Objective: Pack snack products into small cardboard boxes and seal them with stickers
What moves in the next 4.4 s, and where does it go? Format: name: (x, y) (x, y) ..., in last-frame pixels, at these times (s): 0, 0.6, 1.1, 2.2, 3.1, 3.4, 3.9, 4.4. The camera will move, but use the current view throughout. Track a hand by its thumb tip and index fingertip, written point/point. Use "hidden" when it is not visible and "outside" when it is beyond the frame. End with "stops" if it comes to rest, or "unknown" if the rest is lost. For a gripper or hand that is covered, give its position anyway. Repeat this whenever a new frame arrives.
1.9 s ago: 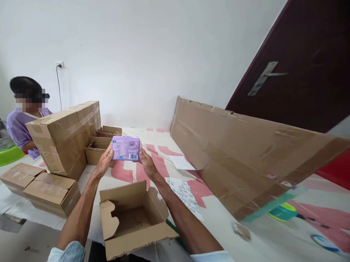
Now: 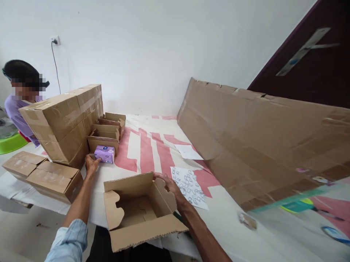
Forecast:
purple tissue pack: (105, 154) (105, 152) (110, 146) hidden hidden hidden hidden hidden
small open cardboard box: (141, 208) (142, 213) (140, 206) (99, 151) (105, 142) stops
small taped cardboard box: (55, 181) (55, 181) (55, 181) (55, 181) (55, 181) (55, 181) (55, 181) (67, 179)
left hand: (101, 158)/(96, 155) (109, 157)/(106, 160) (113, 150)/(111, 149) (103, 194)/(104, 191) (107, 156)/(104, 155) (111, 150)/(108, 150) (90, 189)/(99, 162) (77, 187)/(90, 168)
right hand: (159, 175)/(147, 172) (152, 194)/(145, 179) (150, 191)/(146, 180) (131, 170)/(132, 162) (186, 222)/(185, 219) (187, 221)/(186, 219) (183, 223)/(184, 218) (184, 220)/(185, 216)

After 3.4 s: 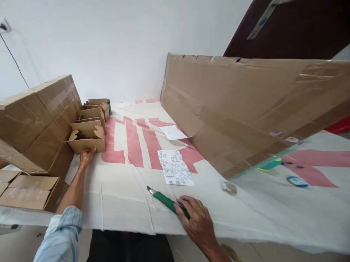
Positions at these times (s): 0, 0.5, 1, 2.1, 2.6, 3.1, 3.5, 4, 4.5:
small taped cardboard box: (33, 194) (33, 194) (45, 195) (101, 196) (101, 196) (101, 197) (102, 202) (102, 206) (103, 205)
green utility knife: (167, 202) (168, 204) (169, 201) (172, 215) stops
small white sticker: hidden hidden hidden hidden hidden hidden hidden (86, 207) (95, 201)
left hand: (95, 150)/(92, 149) (73, 201)/(78, 168) (60, 201)/(72, 176) (86, 214)/(76, 180) (87, 214)/(76, 181) (87, 217)/(75, 183) (87, 229)/(77, 189) (94, 234)/(79, 193) (104, 232)/(86, 197)
right hand: (176, 205)/(175, 202) (172, 208)/(173, 202) (173, 205)/(173, 201) outside outside outside (160, 245)/(159, 241) (139, 206)/(141, 191) (144, 200)/(143, 190)

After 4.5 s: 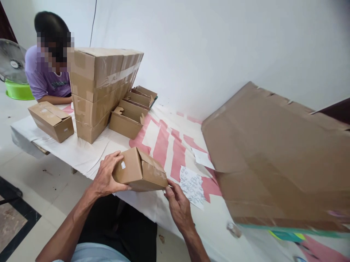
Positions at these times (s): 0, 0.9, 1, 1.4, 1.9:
small taped cardboard box: (139, 171) (139, 172) (139, 172) (142, 173) (142, 164)
small white sticker: (123, 165) (136, 164) (135, 164) (135, 161) (215, 165)
left hand: (130, 189)/(125, 157) (144, 189)/(135, 154) (145, 189)/(136, 154) (144, 187)/(136, 153) (124, 175)/(118, 148)
right hand: (167, 187)/(164, 180) (139, 163)/(139, 167) (139, 163)/(139, 167) (139, 163)/(136, 166) (216, 168)/(213, 173)

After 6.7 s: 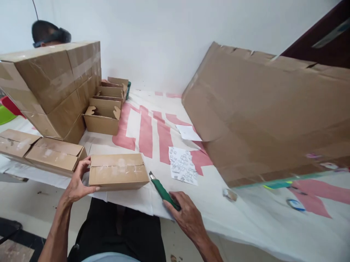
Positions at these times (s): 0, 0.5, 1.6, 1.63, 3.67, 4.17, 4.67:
green utility knife: (164, 192) (168, 187) (119, 163) (119, 163) (143, 160) (181, 161) (163, 185)
left hand: (100, 188)/(91, 165) (100, 186)/(94, 170) (99, 187)/(97, 165) (99, 187)/(97, 165) (99, 179)/(97, 164) (99, 175)/(96, 159) (102, 178)/(95, 151)
right hand: (165, 200)/(167, 196) (171, 192)/(170, 189) (121, 163)/(122, 165) (120, 162)/(122, 165) (144, 157)/(152, 161) (186, 163)/(179, 164) (164, 184)/(160, 175)

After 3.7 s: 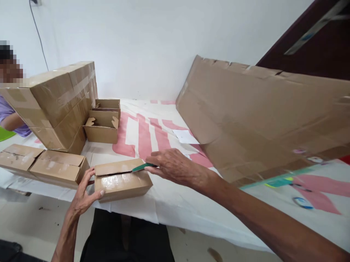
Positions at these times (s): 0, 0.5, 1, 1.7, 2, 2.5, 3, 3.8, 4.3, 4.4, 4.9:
small taped cardboard box: (122, 180) (123, 179) (124, 176) (117, 175) (120, 179) (120, 181) (123, 179) (124, 182) (128, 185) (128, 184) (135, 196)
green utility knife: (143, 167) (180, 166) (166, 192) (173, 203) stops
blue snack packet: hidden hidden hidden hidden (123, 182) (123, 182) (124, 182) (122, 182) (134, 174) (137, 171) (127, 158)
left hand: (103, 189)/(99, 173) (102, 185)/(98, 168) (105, 187)/(97, 161) (91, 178)/(93, 164) (103, 186)/(95, 163) (111, 186)/(99, 160) (106, 182)/(98, 162) (105, 182)/(99, 164) (107, 187)/(98, 164) (107, 188)/(100, 165) (105, 175)/(99, 152)
right hand: (144, 164)/(152, 167) (184, 167)/(178, 169) (166, 190)/(162, 181) (135, 176)/(126, 163) (148, 188)/(142, 193) (136, 184)/(130, 183) (141, 177)/(143, 177) (135, 172)/(136, 177) (143, 154)/(146, 160) (147, 148)/(151, 155) (140, 138)/(144, 143)

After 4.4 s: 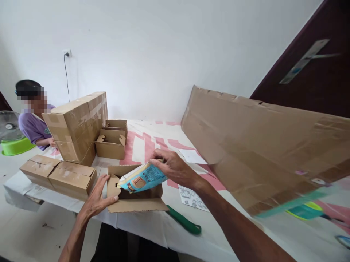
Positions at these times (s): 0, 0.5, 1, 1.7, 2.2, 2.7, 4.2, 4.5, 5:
blue snack packet: (142, 178) (134, 167) (124, 162) (124, 150) (124, 152) (124, 156) (128, 139) (128, 142) (127, 150)
left hand: (116, 196)/(110, 175) (116, 182)/(110, 163) (113, 168)/(109, 165) (110, 155)/(109, 149) (112, 156)/(111, 154) (114, 160)/(112, 157) (111, 143)/(110, 138) (113, 147)/(111, 141) (114, 154)/(112, 150)
right hand: (151, 160)/(155, 166) (145, 151)/(149, 157) (140, 157)/(136, 154) (137, 150)/(134, 150) (134, 153)/(138, 156) (133, 158)/(137, 159) (142, 137)/(146, 140) (140, 140)/(146, 144) (138, 148)/(142, 150)

